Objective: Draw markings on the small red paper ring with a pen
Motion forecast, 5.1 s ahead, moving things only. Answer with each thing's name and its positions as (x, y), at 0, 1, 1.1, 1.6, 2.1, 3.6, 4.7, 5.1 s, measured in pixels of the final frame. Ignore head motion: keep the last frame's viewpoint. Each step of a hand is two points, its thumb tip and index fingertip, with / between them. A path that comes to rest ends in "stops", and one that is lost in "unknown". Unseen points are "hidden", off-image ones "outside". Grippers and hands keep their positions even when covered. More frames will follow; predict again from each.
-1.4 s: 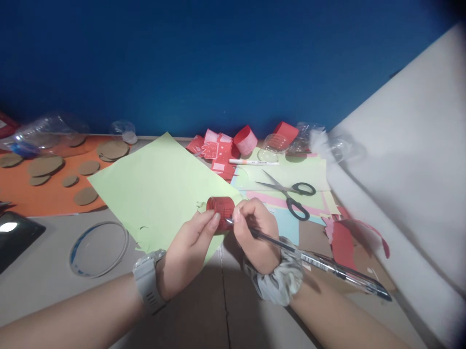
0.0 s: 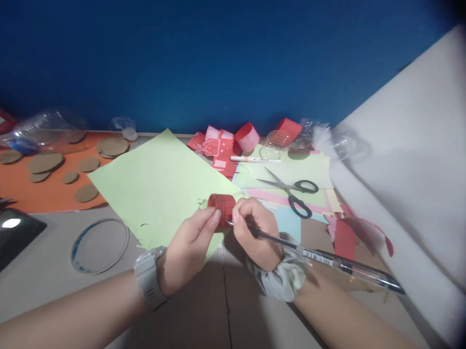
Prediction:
black and clear pen: (315, 256) (315, 255) (313, 259) (311, 266) (311, 264) (309, 267) (309, 270) (313, 276)
left hand: (222, 211)/(225, 230) (221, 211)/(226, 227) (220, 211)/(226, 227) (221, 210)/(224, 230) (221, 210)/(222, 228) (222, 209)/(224, 229) (220, 209)/(228, 224) (218, 207)/(230, 218)

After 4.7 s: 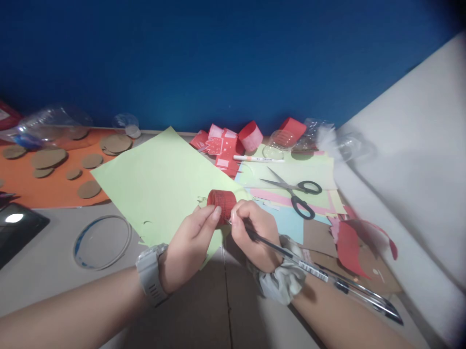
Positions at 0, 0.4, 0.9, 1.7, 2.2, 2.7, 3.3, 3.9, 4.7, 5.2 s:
black and clear pen: (313, 271) (317, 277) (317, 288) (314, 293) (314, 294) (315, 262) (314, 249) (313, 251) (316, 252) (320, 252)
left hand: (223, 208)/(230, 224) (220, 206)/(233, 217) (221, 207)/(225, 224) (227, 213)/(230, 225) (225, 213)/(223, 232) (225, 210)/(227, 230) (224, 212)/(229, 229) (225, 212)/(230, 229) (225, 211)/(230, 227) (224, 211)/(228, 225)
right hand: (230, 218)/(240, 230) (235, 219)/(244, 234) (237, 225)/(246, 241) (239, 231)/(243, 243) (241, 230)/(244, 244) (238, 210)/(244, 222) (239, 205)/(244, 218) (238, 205)/(243, 218) (236, 209)/(242, 221) (233, 211)/(243, 224)

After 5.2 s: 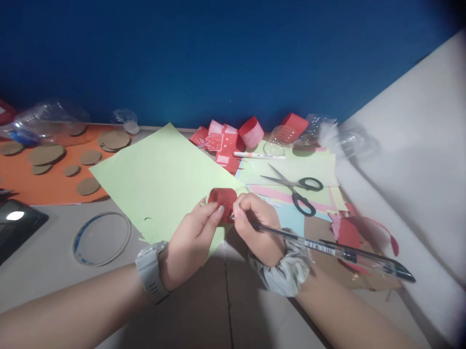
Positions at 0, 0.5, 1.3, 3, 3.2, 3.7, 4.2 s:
black and clear pen: (322, 248) (321, 251) (323, 279) (320, 245) (320, 246) stops
right hand: (233, 207)/(244, 221) (233, 208)/(243, 223) (242, 218)/(252, 236) (237, 204)/(245, 219) (235, 207)/(244, 222) (235, 207)/(243, 220) (233, 209)/(244, 224)

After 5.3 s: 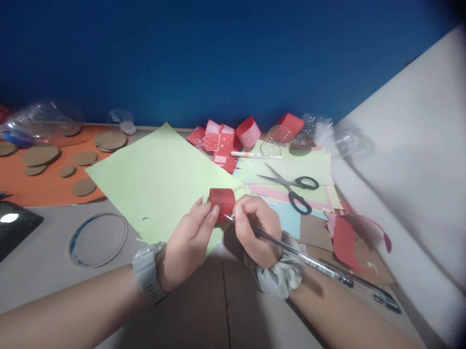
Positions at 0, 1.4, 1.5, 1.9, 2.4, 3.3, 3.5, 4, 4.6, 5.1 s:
black and clear pen: (313, 264) (314, 241) (312, 239) (313, 238) (313, 241) (314, 244) (317, 243) (314, 265) (312, 256) (316, 252)

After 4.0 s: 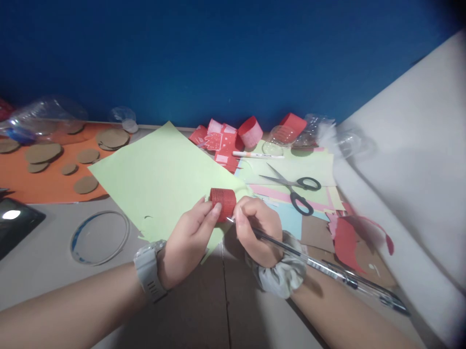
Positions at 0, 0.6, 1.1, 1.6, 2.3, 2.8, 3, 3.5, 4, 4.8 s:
small red paper ring: (223, 205) (221, 205) (221, 205) (221, 206) (221, 206) (221, 205) (221, 205) (221, 201) (215, 195) (219, 199)
black and clear pen: (317, 266) (314, 256) (319, 253) (320, 251) (320, 255) (318, 260) (318, 262) (321, 259) (286, 264) (304, 268)
left hand: (223, 205)/(228, 222) (224, 205)/(229, 225) (224, 204)/(228, 226) (224, 205)/(228, 227) (224, 205)/(224, 230) (223, 204)/(217, 228) (223, 205)/(218, 227) (220, 201)/(231, 209) (215, 197)/(227, 191) (221, 205)/(231, 211)
right hand: (235, 214)/(243, 228) (232, 209)/(239, 220) (230, 209)/(240, 223) (230, 212)/(239, 226) (227, 216)/(239, 228) (228, 215)/(239, 227) (227, 215)/(239, 229) (244, 207)/(247, 220) (238, 201)/(237, 206) (229, 212)/(232, 224)

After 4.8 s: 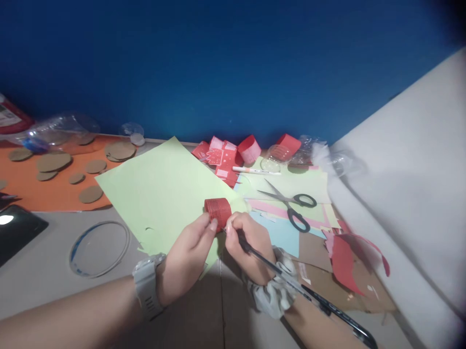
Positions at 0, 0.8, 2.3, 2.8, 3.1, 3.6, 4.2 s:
black and clear pen: (300, 287) (302, 287) (303, 290) (303, 287) (284, 279) (277, 287) (284, 282)
left hand: (220, 219)/(230, 226) (220, 220)/(229, 227) (219, 220)/(223, 232) (216, 216)/(230, 211) (217, 219)/(233, 222) (227, 231)/(233, 217) (221, 224)/(226, 226)
right hand: (228, 227)/(231, 239) (228, 227)/(232, 237) (228, 226)/(232, 235) (242, 224)/(241, 230) (244, 214)/(239, 222) (232, 219)/(236, 229) (243, 214)/(236, 213)

